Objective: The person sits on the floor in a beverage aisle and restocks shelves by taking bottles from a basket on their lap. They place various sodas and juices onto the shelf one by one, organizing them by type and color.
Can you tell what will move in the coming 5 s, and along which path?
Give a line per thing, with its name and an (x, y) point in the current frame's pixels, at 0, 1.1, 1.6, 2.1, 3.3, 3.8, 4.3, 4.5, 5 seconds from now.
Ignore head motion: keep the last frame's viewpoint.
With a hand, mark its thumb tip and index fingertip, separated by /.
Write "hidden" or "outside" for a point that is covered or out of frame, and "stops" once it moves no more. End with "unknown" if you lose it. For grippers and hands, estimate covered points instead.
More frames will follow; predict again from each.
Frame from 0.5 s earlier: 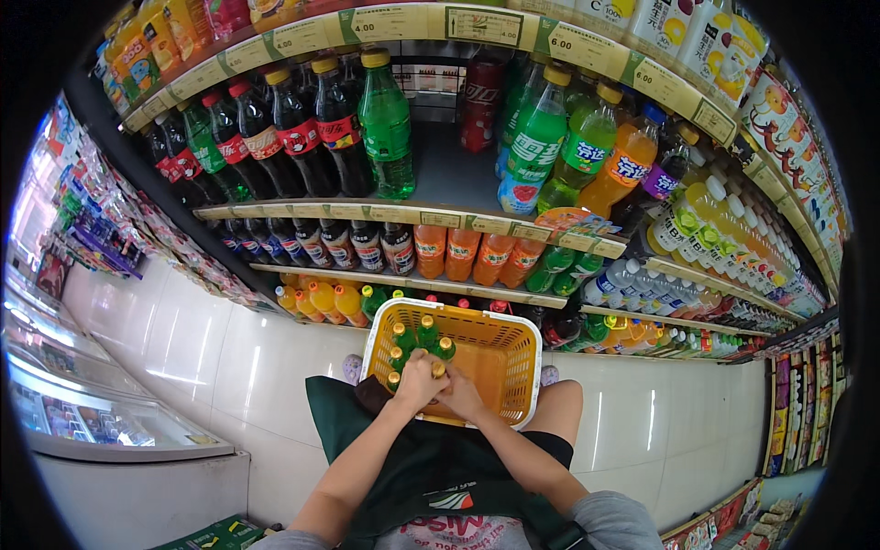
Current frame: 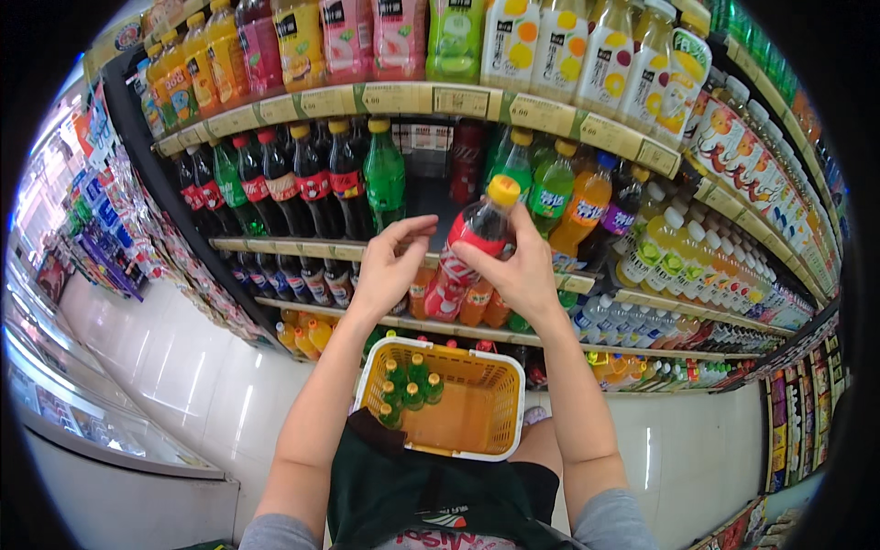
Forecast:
red-label cola bottle with yellow cap: (467, 254) (465, 193) (466, 189) (464, 191) (463, 182) stops
green Sprite bottle with yellow cap: (433, 389) (433, 389) (433, 389) (433, 389) (433, 389) (434, 397) (448, 303) (441, 274) (438, 200)
left hand: (430, 241)/(433, 221) (440, 188)/(443, 180) (460, 161)/(471, 165) (450, 175)/(465, 183) (420, 412)/(420, 405) (432, 408)/(423, 391) (453, 357)/(437, 327) (449, 340)/(437, 306) (398, 220)/(377, 178)
right hand: (460, 249)/(488, 207) (459, 167)/(481, 153) (457, 170)/(483, 154) (460, 166)/(486, 151) (437, 395)/(431, 379) (436, 387)/(435, 375) (439, 251)/(448, 232) (436, 230)/(443, 207) (431, 156)/(460, 154)

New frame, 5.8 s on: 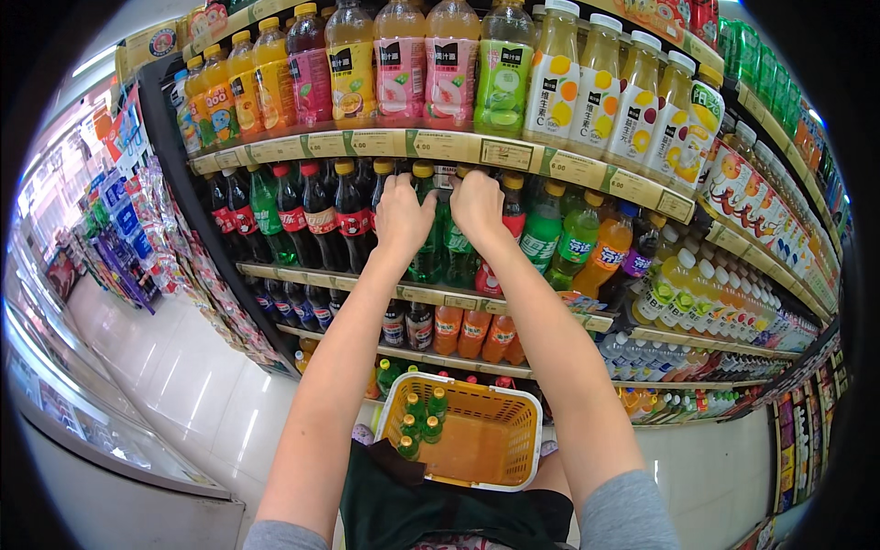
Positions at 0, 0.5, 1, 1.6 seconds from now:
green Sprite bottle with yellow cap: (459, 236) (445, 221) (448, 212) (452, 195)
left hand: (433, 194)/(409, 179) (434, 195)/(409, 182) (437, 210)/(410, 186) (427, 434)/(424, 421)
right hand: (451, 186)/(465, 179) (432, 163)/(443, 150) (444, 161)/(448, 161) (432, 423)/(432, 410)

